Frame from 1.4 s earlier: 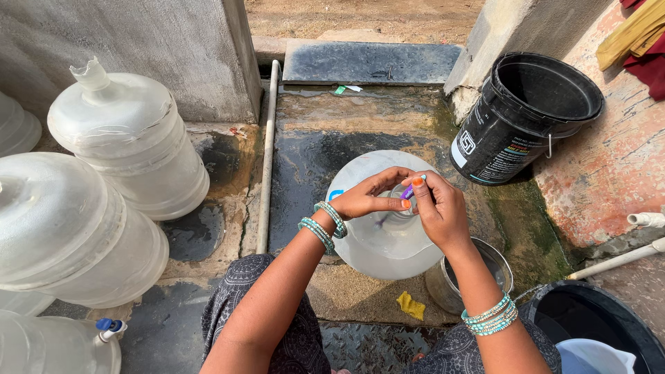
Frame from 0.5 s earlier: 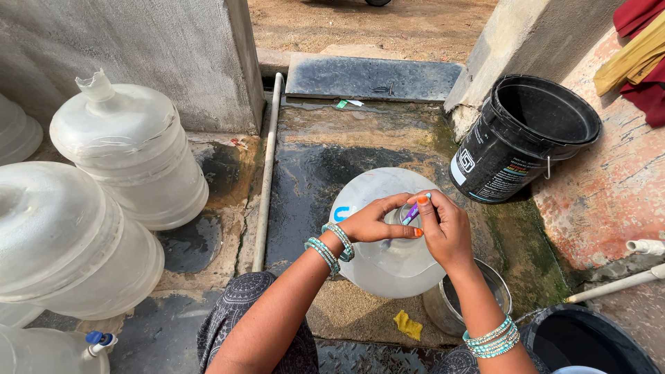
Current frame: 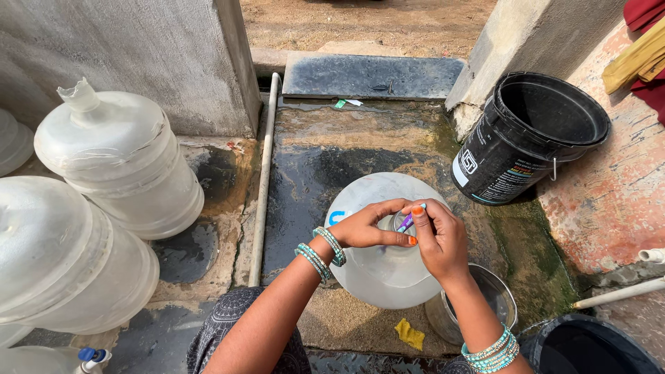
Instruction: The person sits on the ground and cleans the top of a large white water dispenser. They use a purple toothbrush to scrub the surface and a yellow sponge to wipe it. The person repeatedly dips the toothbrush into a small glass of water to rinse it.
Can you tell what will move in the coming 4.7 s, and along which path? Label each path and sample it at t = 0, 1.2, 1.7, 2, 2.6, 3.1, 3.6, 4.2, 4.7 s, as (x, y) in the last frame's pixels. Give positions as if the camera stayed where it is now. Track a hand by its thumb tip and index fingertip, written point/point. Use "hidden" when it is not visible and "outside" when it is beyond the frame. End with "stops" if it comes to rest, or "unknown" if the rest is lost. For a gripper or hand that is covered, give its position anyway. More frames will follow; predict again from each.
purple toothbrush: (404, 225) (423, 220) (409, 227) (413, 226) (418, 229) (419, 229) (419, 228) (417, 229) (415, 225)
large white water jug with blue US lettering: (388, 241) (392, 242) (390, 242) (393, 241) (404, 241) (406, 242) (407, 242) (400, 242) (395, 243)
right hand: (417, 206)/(409, 213) (445, 201)/(432, 206) (421, 208)/(412, 213) (423, 207)/(415, 214) (428, 210)/(418, 217) (428, 212)/(419, 217) (429, 211)/(420, 217) (428, 210)/(418, 216) (420, 206)/(412, 212)

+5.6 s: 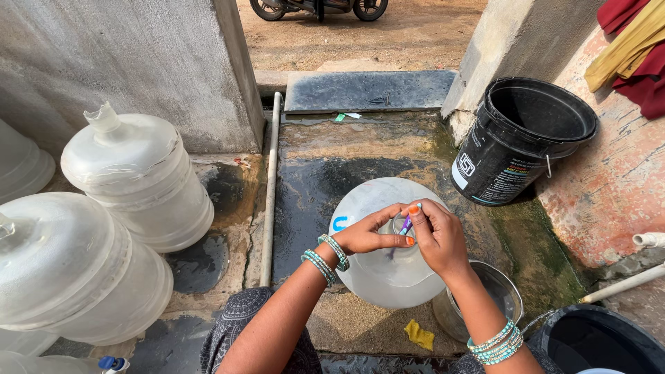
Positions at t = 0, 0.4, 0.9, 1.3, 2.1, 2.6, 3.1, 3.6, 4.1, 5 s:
purple toothbrush: (406, 225) (432, 225) (408, 226) (406, 219) (406, 232) stops
left hand: (408, 244)/(418, 213) (409, 246)/(419, 214) (411, 259)/(415, 206) (408, 243)/(401, 199) (408, 249)/(406, 208) (410, 254)/(415, 214) (413, 254)/(411, 220) stops
right hand: (413, 207)/(407, 213) (461, 205)/(447, 212) (417, 206)/(412, 214) (421, 202)/(411, 210) (414, 238)/(411, 227) (410, 216)/(406, 221) (413, 213)/(409, 220) (417, 211)/(410, 219) (413, 212)/(407, 219) (409, 214)/(406, 217)

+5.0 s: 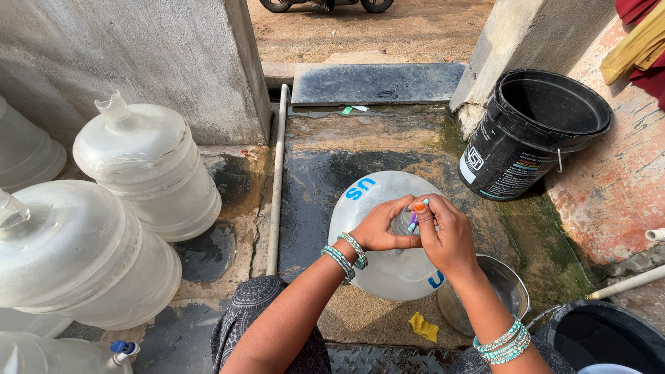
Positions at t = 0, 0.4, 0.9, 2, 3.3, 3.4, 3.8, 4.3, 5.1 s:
purple toothbrush: (414, 221) (413, 221) (413, 223) (415, 222) (424, 215) (429, 205) (432, 213) (434, 213) (414, 228)
large white water jug with blue US lettering: (393, 236) (392, 236) (392, 237) (394, 236) (397, 230) (397, 218) (397, 233) (396, 235) (396, 240)
left hand: (420, 244)/(419, 213) (421, 245)/(421, 213) (418, 246)/(420, 213) (421, 245)/(417, 212) (429, 240)/(420, 202) (433, 232)/(424, 192) (430, 246)/(420, 208) (429, 252)/(421, 212) (424, 257)/(426, 210)
right hand: (419, 204)/(415, 208) (418, 204)/(414, 209) (417, 206)/(415, 208) (417, 207)/(415, 209) (433, 196)/(426, 203) (441, 185)/(434, 192) (447, 194)/(439, 199) (460, 187)/(445, 196) (422, 209)/(415, 213)

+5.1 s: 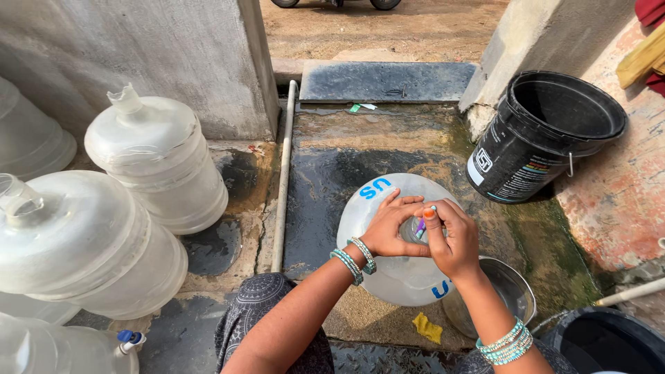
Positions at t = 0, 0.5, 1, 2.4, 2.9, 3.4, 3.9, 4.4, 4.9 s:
purple toothbrush: (421, 228) (432, 215) (438, 216) (435, 207) (432, 205) (429, 215) (440, 208) (425, 212) (421, 214)
left hand: (429, 257)/(432, 210) (434, 226)/(436, 207) (435, 224)/(434, 219) (430, 219)/(435, 202) (429, 215)/(433, 207) (436, 233)/(435, 200) (438, 238)/(436, 199) (434, 239)/(436, 196) (429, 235)/(431, 193)
right hand: (429, 209)/(421, 213) (441, 201)/(433, 203) outside/(380, 342) (425, 192)/(424, 190) (431, 202)/(431, 192) (439, 197)/(437, 195) (458, 191)/(451, 193) (430, 199)/(428, 199) (418, 211)/(418, 207)

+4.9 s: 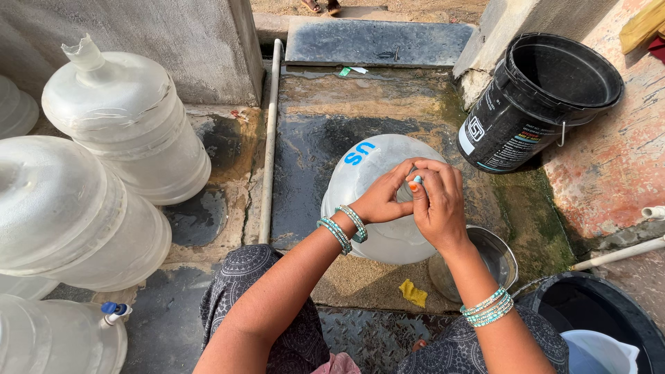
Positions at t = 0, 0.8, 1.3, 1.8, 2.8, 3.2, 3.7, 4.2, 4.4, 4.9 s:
large white water jug with blue US lettering: (387, 199) (388, 208) (396, 215) stops
left hand: (421, 206)/(425, 162) (417, 216)/(419, 172) (357, 121)/(363, 72) outside (348, 124)/(293, 69) (427, 206)/(424, 145) (423, 206)/(426, 176) (425, 203)/(429, 176) (424, 203)/(429, 176) (411, 180)/(417, 149)

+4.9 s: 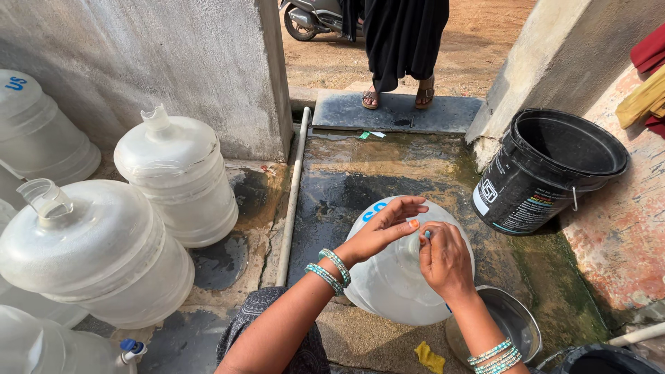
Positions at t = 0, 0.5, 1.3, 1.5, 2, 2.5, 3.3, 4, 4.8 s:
purple toothbrush: (427, 237) (430, 232) (428, 231) (424, 236) (427, 238) (444, 235) (431, 234) stops
large white water jug with blue US lettering: (406, 261) (394, 255) (394, 252) (394, 252) (396, 254) (401, 251) (404, 248) (406, 254) (408, 254)
left hand: (417, 228)/(424, 201) (430, 243)/(438, 219) (425, 283)/(427, 207) (429, 281)/(433, 216) (433, 271)/(436, 220) (432, 258)/(434, 225) (430, 256)/(428, 220) (437, 248)/(440, 219) (434, 240)/(435, 236)
right hand: (423, 236)/(426, 232) (428, 237)/(426, 232) (424, 230)/(425, 229) (426, 227)/(424, 225) (433, 224)/(427, 227) (458, 221)/(455, 224) (439, 221)/(431, 219) (441, 219)/(433, 217) (468, 260)/(451, 195)

